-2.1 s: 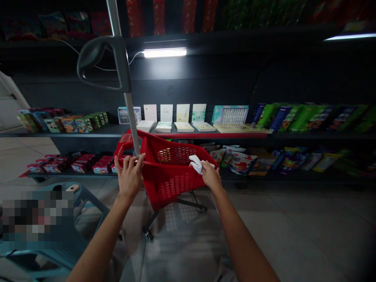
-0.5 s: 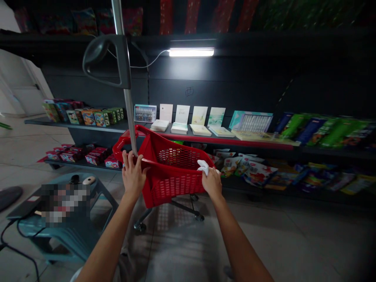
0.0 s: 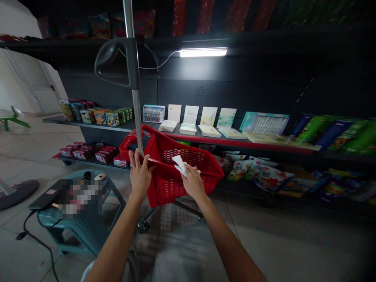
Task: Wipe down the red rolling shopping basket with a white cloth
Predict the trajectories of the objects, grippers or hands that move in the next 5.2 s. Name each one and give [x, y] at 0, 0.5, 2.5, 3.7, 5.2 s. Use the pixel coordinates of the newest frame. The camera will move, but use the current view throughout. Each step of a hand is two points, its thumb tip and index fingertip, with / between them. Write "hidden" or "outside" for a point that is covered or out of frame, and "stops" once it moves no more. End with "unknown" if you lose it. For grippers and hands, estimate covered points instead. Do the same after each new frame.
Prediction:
red rolling shopping basket: [176, 167] [180, 167] [180, 167] [176, 169] [183, 171]
white cloth: [180, 164] hidden [167, 175] hidden [214, 177]
left hand: [153, 167]/[149, 156] [156, 167]/[153, 156] [162, 171]/[157, 158] [157, 170]/[156, 159] [158, 172]/[154, 153]

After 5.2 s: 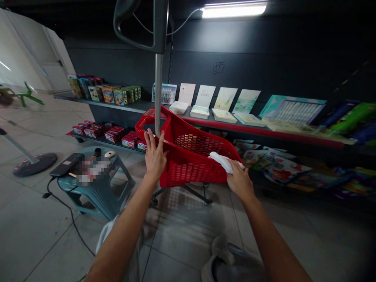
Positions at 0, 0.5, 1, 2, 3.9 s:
red rolling shopping basket: [191, 153] [190, 151] [189, 151] [185, 153] [183, 157]
white cloth: [223, 161] [226, 163] [226, 165] [214, 173] [242, 172]
left hand: [165, 152]/[163, 132] [179, 168]/[164, 148] [176, 165]/[163, 147] [185, 162]/[166, 153] [182, 161]/[159, 152]
right hand: [230, 171]/[227, 159] [233, 174]/[231, 162] [234, 175]/[229, 164] [224, 182]/[218, 172] [229, 176]/[227, 171]

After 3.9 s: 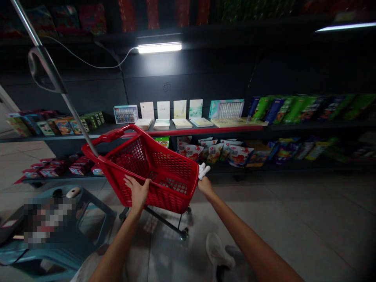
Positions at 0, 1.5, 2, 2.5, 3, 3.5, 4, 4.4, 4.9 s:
red rolling shopping basket: [151, 174] [163, 183] [168, 184] [165, 184] [164, 182] stops
white cloth: [203, 171] [198, 169] [194, 168] [189, 168] [184, 169] [183, 168] [198, 153] [182, 137] [153, 140]

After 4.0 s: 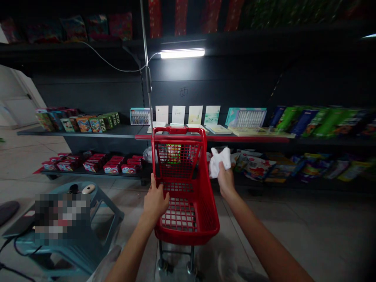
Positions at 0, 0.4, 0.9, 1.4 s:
white cloth: [219, 161] [200, 143] [170, 143] [198, 152]
left hand: [167, 193]/[164, 190] [168, 195]/[166, 192] [169, 193]/[167, 185] [169, 192]/[164, 182]
right hand: [220, 158]/[219, 155] [188, 146]/[191, 139] [166, 155]/[160, 146] [188, 155]/[197, 149]

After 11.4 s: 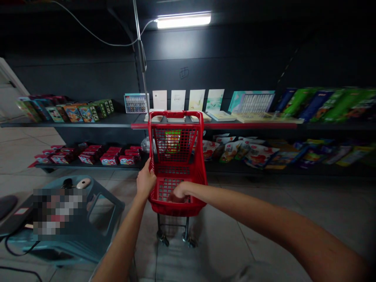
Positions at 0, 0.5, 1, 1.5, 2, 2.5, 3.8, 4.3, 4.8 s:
red rolling shopping basket: [177, 166] [177, 167] [178, 167] [178, 167] [177, 167] [173, 169] [192, 170] [191, 166] [193, 163]
white cloth: hidden [193, 193] [191, 166] [189, 145] [189, 142] [190, 154] [189, 171] [173, 162] [205, 121]
left hand: [151, 171]/[150, 158] [151, 171]/[151, 158] [151, 171]/[151, 158] [157, 171]/[156, 160] [209, 204]/[201, 207] [195, 216]/[185, 220] [155, 203]/[157, 195] [154, 182]/[152, 168] [169, 181]/[165, 160]

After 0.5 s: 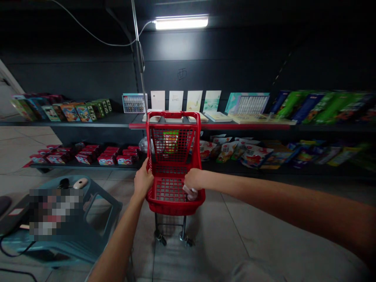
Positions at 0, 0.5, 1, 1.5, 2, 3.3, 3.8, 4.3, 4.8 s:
red rolling shopping basket: [175, 166] [175, 166] [175, 167] [175, 167] [171, 168] [189, 170] [188, 165] [191, 163] [194, 161]
white cloth: [190, 192] [188, 165] [187, 145] [186, 142] [187, 154] [186, 171] [171, 161] [202, 121] [173, 159]
left hand: [149, 170]/[149, 157] [149, 170]/[149, 157] [155, 170]/[154, 160] [206, 203]/[198, 205] [192, 215]/[182, 218] [153, 201]/[154, 194] [152, 182]/[150, 167] [167, 180]/[163, 159] [172, 177]/[166, 159]

